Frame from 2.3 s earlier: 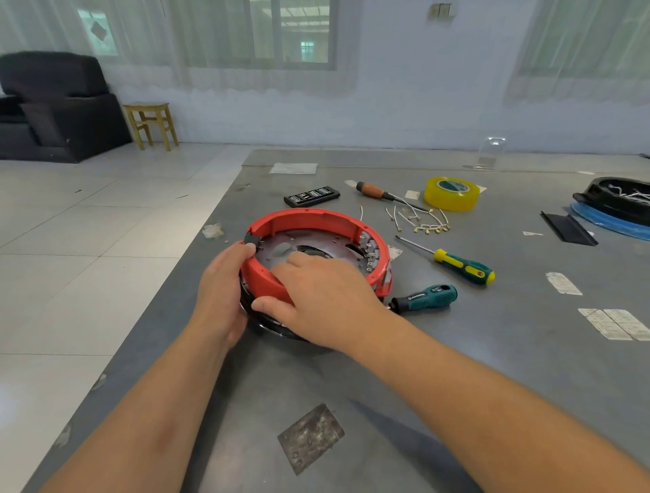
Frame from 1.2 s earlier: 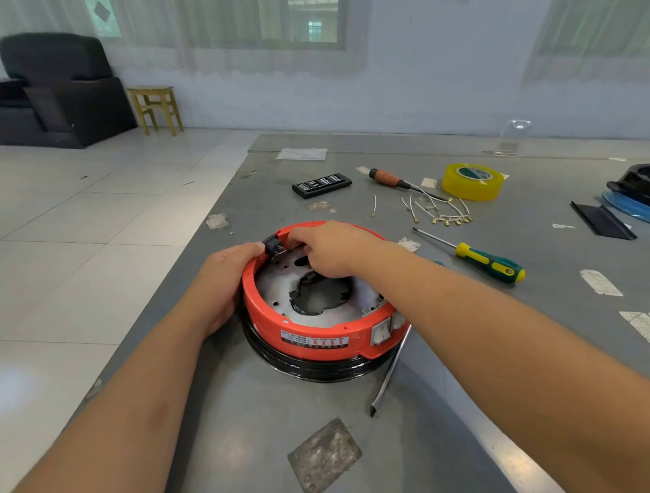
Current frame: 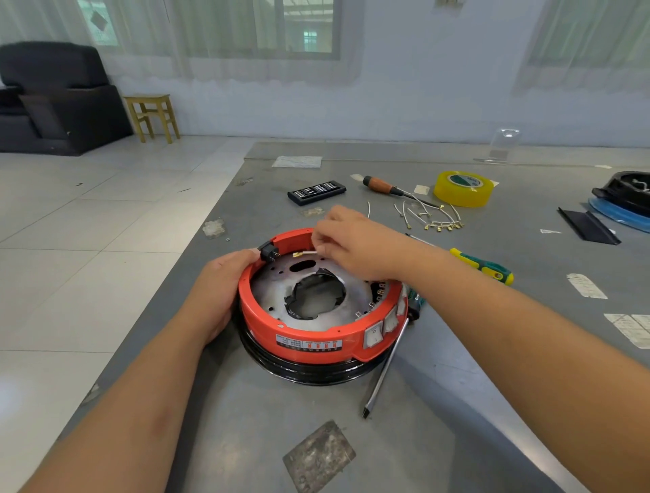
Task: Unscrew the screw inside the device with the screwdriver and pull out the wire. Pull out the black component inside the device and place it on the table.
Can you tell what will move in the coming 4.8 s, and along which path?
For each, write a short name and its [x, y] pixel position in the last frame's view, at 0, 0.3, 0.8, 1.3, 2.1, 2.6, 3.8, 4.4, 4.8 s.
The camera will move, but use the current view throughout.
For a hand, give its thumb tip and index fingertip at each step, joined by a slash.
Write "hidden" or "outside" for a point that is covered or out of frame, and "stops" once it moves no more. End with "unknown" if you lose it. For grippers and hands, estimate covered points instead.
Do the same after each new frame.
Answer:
round red and black device: [320, 307] [321, 303] [320, 304] [317, 302] [318, 294] [318, 294] [300, 295] stops
teal-handled screwdriver: [404, 327] [404, 327] [404, 327] [404, 327] [404, 327] [404, 327] [455, 320] [438, 266] [442, 265]
green and yellow screwdriver: [469, 261] [469, 261] [469, 261] [469, 261] [469, 261] [469, 261] [469, 261] [453, 252] [447, 258]
short white wire: [304, 253] [368, 191] [364, 215] [360, 234] [349, 211] hidden [355, 211] stops
left hand: [258, 254]/[269, 263] [258, 253]/[271, 259] [248, 238]/[266, 249] [284, 222]/[294, 218] [391, 313]/[380, 292] [389, 314]/[380, 293] [358, 264]/[319, 292] [297, 328]/[284, 321] [314, 325]/[292, 330]
right hand: [321, 246]/[322, 249] [389, 204]/[372, 205] [361, 231]/[363, 230] [363, 240]/[372, 243] [354, 210]/[364, 208] [354, 211]/[364, 208] [447, 313]/[427, 303] [437, 273]/[444, 264] [439, 271]/[451, 268]

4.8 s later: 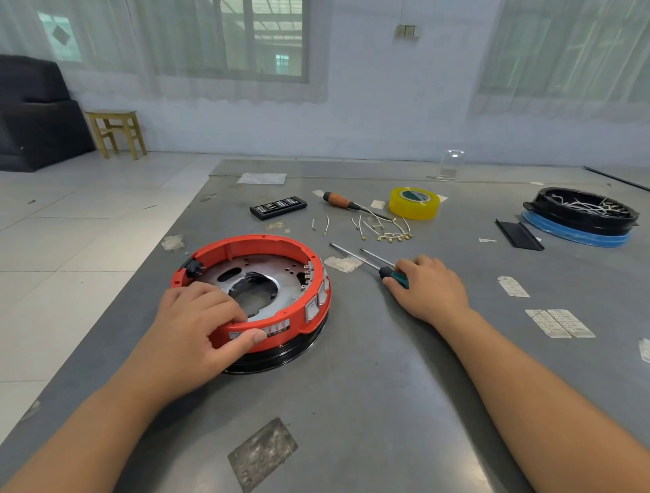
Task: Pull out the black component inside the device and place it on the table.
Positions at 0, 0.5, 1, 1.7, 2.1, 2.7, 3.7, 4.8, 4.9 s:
round red and black device: [254, 300] [272, 305] [281, 318] [284, 317] [277, 303] stops
teal-handled screwdriver: [383, 270] [421, 282] [415, 286] [415, 292] stops
green and yellow screwdriver: [391, 264] [434, 273] [445, 295] stops
small black socket component: [192, 268] [192, 268] [192, 268] [192, 268] [192, 268] [271, 342] hidden hidden hidden
left hand: [259, 327]/[242, 334] [295, 345]/[298, 328] [356, 332]/[337, 323] [266, 360]/[253, 316] [309, 345]/[283, 306] [268, 340]/[250, 304] [273, 343]/[232, 286] stops
right hand: [386, 277]/[397, 274] [424, 288]/[440, 296] [417, 297]/[434, 301] [399, 282]/[413, 263] [318, 327]/[306, 302] [260, 281]/[276, 324] [219, 285]/[249, 308] [219, 291]/[265, 318] [219, 291]/[265, 318]

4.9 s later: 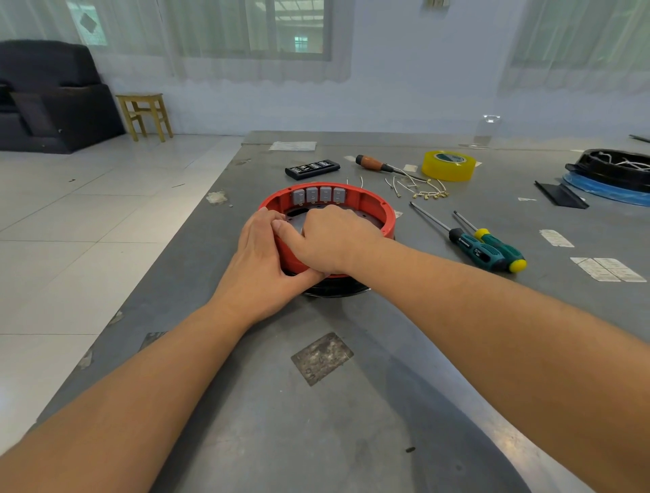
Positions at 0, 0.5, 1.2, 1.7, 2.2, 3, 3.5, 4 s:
left hand: [325, 268]/[289, 220] [324, 262]/[289, 215] [337, 253]/[321, 256] [336, 247]/[320, 256] [314, 255]/[309, 256] [322, 257]/[320, 246] [347, 253]/[347, 234] [345, 250]/[325, 244]
right hand: [274, 220]/[315, 249] [351, 203]/[341, 223] [348, 252]/[354, 247] [346, 252]/[352, 248] [330, 255]/[315, 232] [346, 252]/[345, 232] [355, 256]/[355, 248] [356, 253]/[359, 250]

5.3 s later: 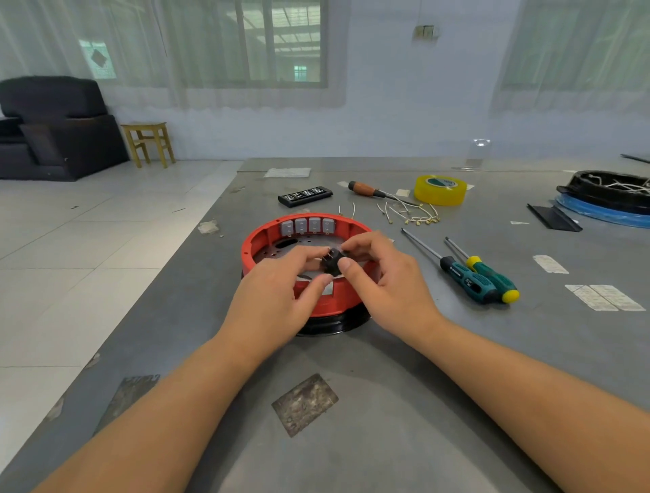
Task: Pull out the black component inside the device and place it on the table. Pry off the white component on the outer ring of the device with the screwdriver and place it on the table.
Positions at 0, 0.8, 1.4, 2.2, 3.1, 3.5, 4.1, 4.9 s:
round red and black device: [310, 270] [312, 270] [308, 267] [314, 270] [301, 273] [298, 261] [301, 263] [304, 260]
small black socket component: [333, 261] [382, 216] [370, 222] hidden [372, 224] stops
left hand: [331, 276]/[332, 247] [321, 263]/[303, 288] [314, 261]/[304, 284] [313, 265]/[312, 274] [297, 270]/[280, 290] [304, 288]/[316, 275] [296, 278]/[292, 260] [311, 272]/[309, 259]
right hand: [343, 261]/[343, 248] [383, 214]/[381, 210] [373, 222]/[374, 225] [365, 236]/[354, 218] [371, 265]/[351, 243] [317, 283]/[331, 252] [320, 291]/[339, 254] [474, 252]/[472, 259]

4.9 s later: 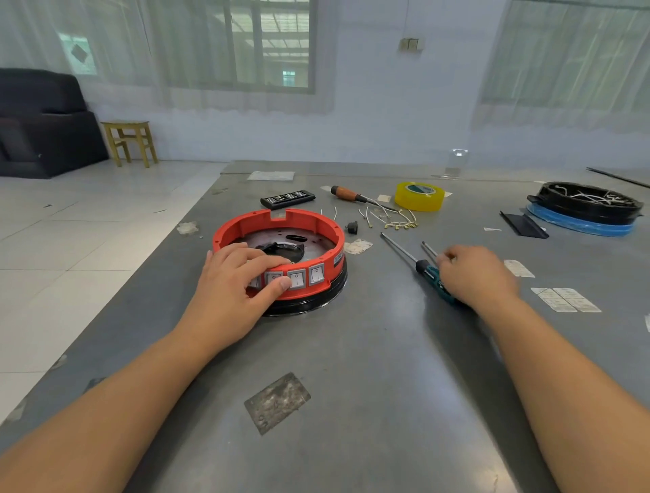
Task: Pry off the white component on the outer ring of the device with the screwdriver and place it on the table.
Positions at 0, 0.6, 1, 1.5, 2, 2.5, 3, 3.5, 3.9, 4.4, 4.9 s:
round red and black device: [281, 260] [283, 260] [288, 261] [282, 262] [281, 260] [254, 256] [246, 259] [240, 259] [241, 260] [246, 262] [250, 264]
teal-handled screwdriver: [422, 267] [414, 253] [355, 261] [362, 274] [356, 284] [367, 279] [365, 282] [363, 284] [361, 282] [356, 273] [352, 265]
left hand: [287, 272]/[286, 260] [285, 270]/[286, 257] [259, 250]/[247, 213] [268, 260]/[277, 252] [254, 272]/[269, 261] [257, 259]/[268, 247] [259, 263]/[268, 254] [258, 263]/[267, 253] [252, 269]/[262, 256] [257, 265]/[268, 258] [261, 268]/[269, 258]
right hand: [447, 255]/[445, 263] [417, 254]/[431, 262] [352, 269]/[374, 287] [357, 271]/[366, 278] [344, 283]/[368, 291] [354, 277]/[388, 287] [350, 279]/[388, 291] [348, 281]/[383, 291] [345, 279]/[381, 290] [356, 250]/[381, 277] [356, 241]/[374, 270]

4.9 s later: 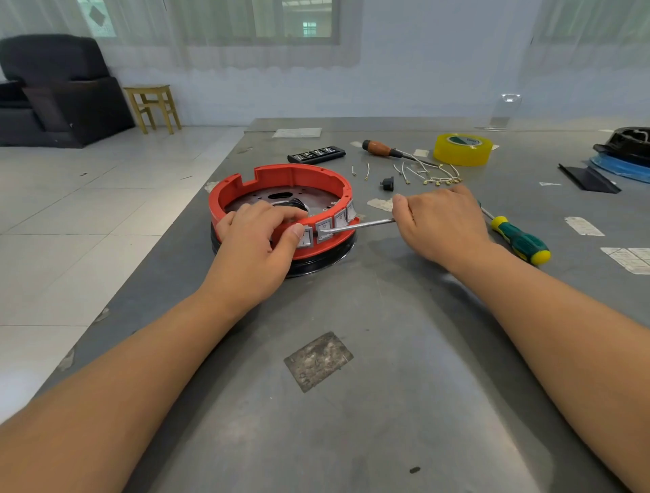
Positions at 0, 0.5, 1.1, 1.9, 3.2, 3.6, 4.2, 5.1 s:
teal-handled screwdriver: [393, 221] [383, 210] [410, 239] [402, 244] [381, 223] [399, 241] [401, 242] [385, 239]
left hand: [296, 222]/[303, 212] [296, 223]/[304, 210] [297, 230]/[309, 216] [296, 232]/[308, 224] stops
right hand: [398, 194]/[417, 227] [390, 182]/[400, 210] [417, 209]/[439, 243] [403, 219]/[426, 247] [383, 192]/[397, 222] [397, 211]/[427, 248] [376, 240]/[426, 251] [355, 244]/[416, 247]

